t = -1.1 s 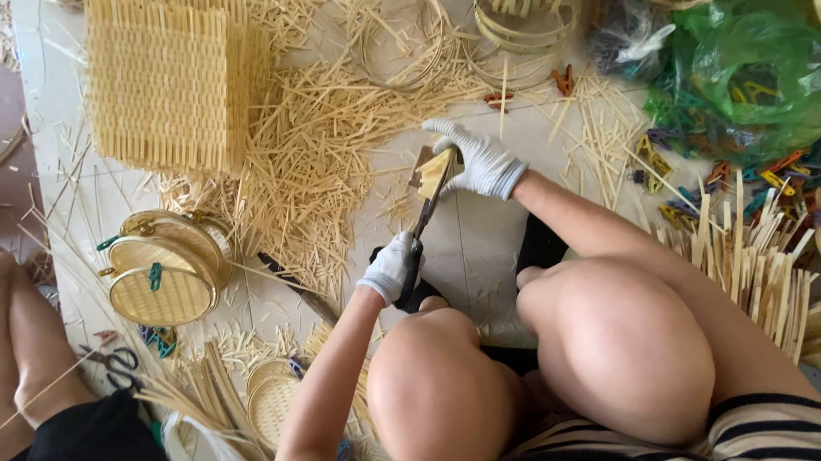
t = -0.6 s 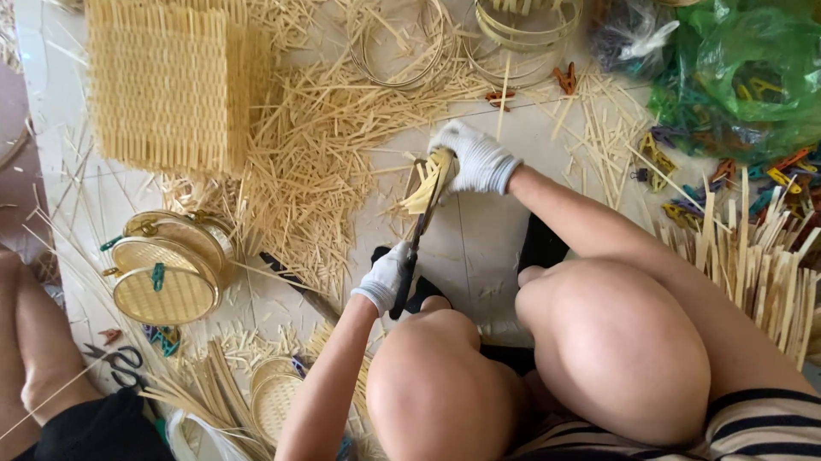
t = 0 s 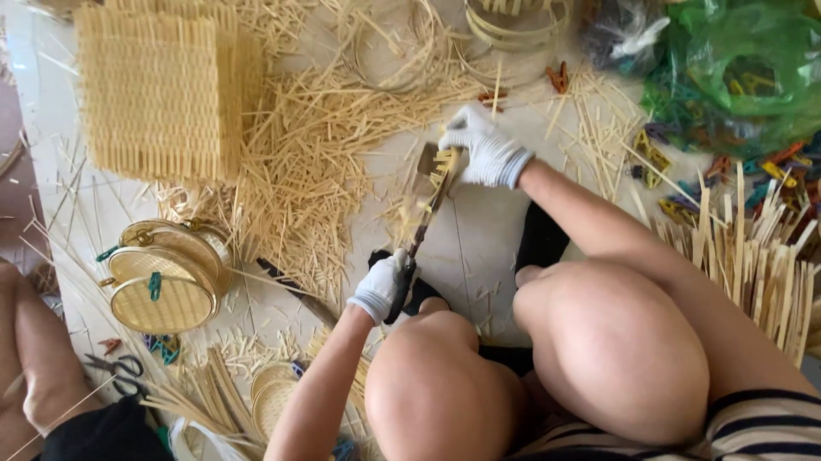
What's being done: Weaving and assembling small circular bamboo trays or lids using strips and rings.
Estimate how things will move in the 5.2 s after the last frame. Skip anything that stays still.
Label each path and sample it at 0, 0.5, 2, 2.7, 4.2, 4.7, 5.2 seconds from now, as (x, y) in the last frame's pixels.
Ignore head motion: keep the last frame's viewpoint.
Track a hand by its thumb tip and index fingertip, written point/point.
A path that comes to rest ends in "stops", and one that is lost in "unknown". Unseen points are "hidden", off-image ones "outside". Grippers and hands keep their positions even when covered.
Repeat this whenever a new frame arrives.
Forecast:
large black scissors: (414, 246) (412, 240) (421, 238) (423, 241) (420, 243) (362, 244) (343, 227)
round wooden template with block handle: (434, 168) (430, 163) (434, 164) (440, 167) (439, 180) (457, 181) (472, 185)
round woven bamboo mat: (440, 175) (441, 156) (442, 169) (443, 181) (449, 186) (465, 193) hidden
left hand: (412, 265)/(407, 269) (414, 271)/(405, 266) (414, 265)/(411, 251) (417, 268)/(415, 271) (408, 269)/(408, 250) (372, 261)/(363, 267) (467, 289)/(473, 272)
right hand: (454, 184)/(443, 147) (446, 185)/(436, 114) (444, 198)/(427, 133) (450, 201)/(444, 148) (446, 211)/(446, 158) (474, 207)/(475, 164) (499, 179)/(495, 158)

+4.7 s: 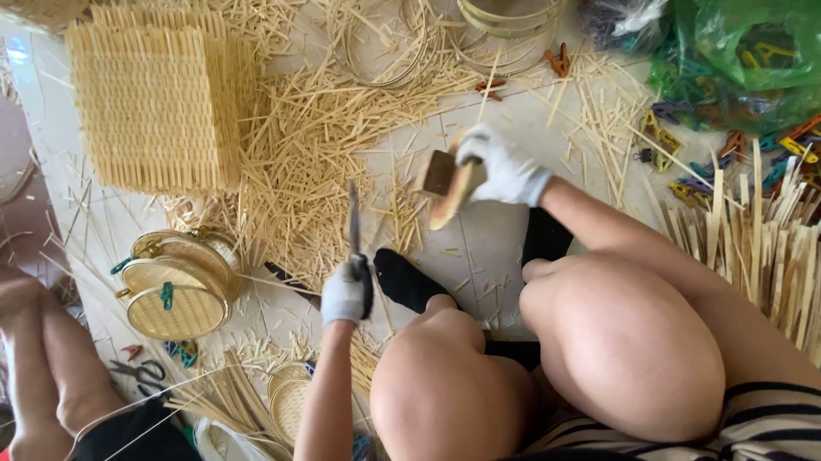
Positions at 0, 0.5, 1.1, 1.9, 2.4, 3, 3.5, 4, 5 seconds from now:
large black scissors: (357, 250) (337, 235) stops
round wooden template with block handle: (446, 182) (464, 182) (453, 200) (457, 213) (457, 215) (456, 202) (315, 178) stops
round woven bamboo mat: (455, 193) hidden hidden hidden hidden hidden (454, 207) (455, 213) (460, 211)
left hand: (368, 266)/(361, 272) (466, 287)/(471, 269) (408, 173)/(415, 186) (418, 181)/(430, 190) (417, 180)/(426, 195) (447, 216)/(467, 188) (343, 181)/(302, 158) (413, 200)/(411, 200) (422, 182)/(418, 181)
right hand: (465, 207)/(462, 163) (490, 174)/(485, 153) (477, 195)/(475, 169) (457, 166)/(461, 172) (460, 162)/(458, 165) (467, 165)/(462, 166) (467, 165)/(466, 162) (422, 183)/(426, 181) (450, 171)/(449, 169)

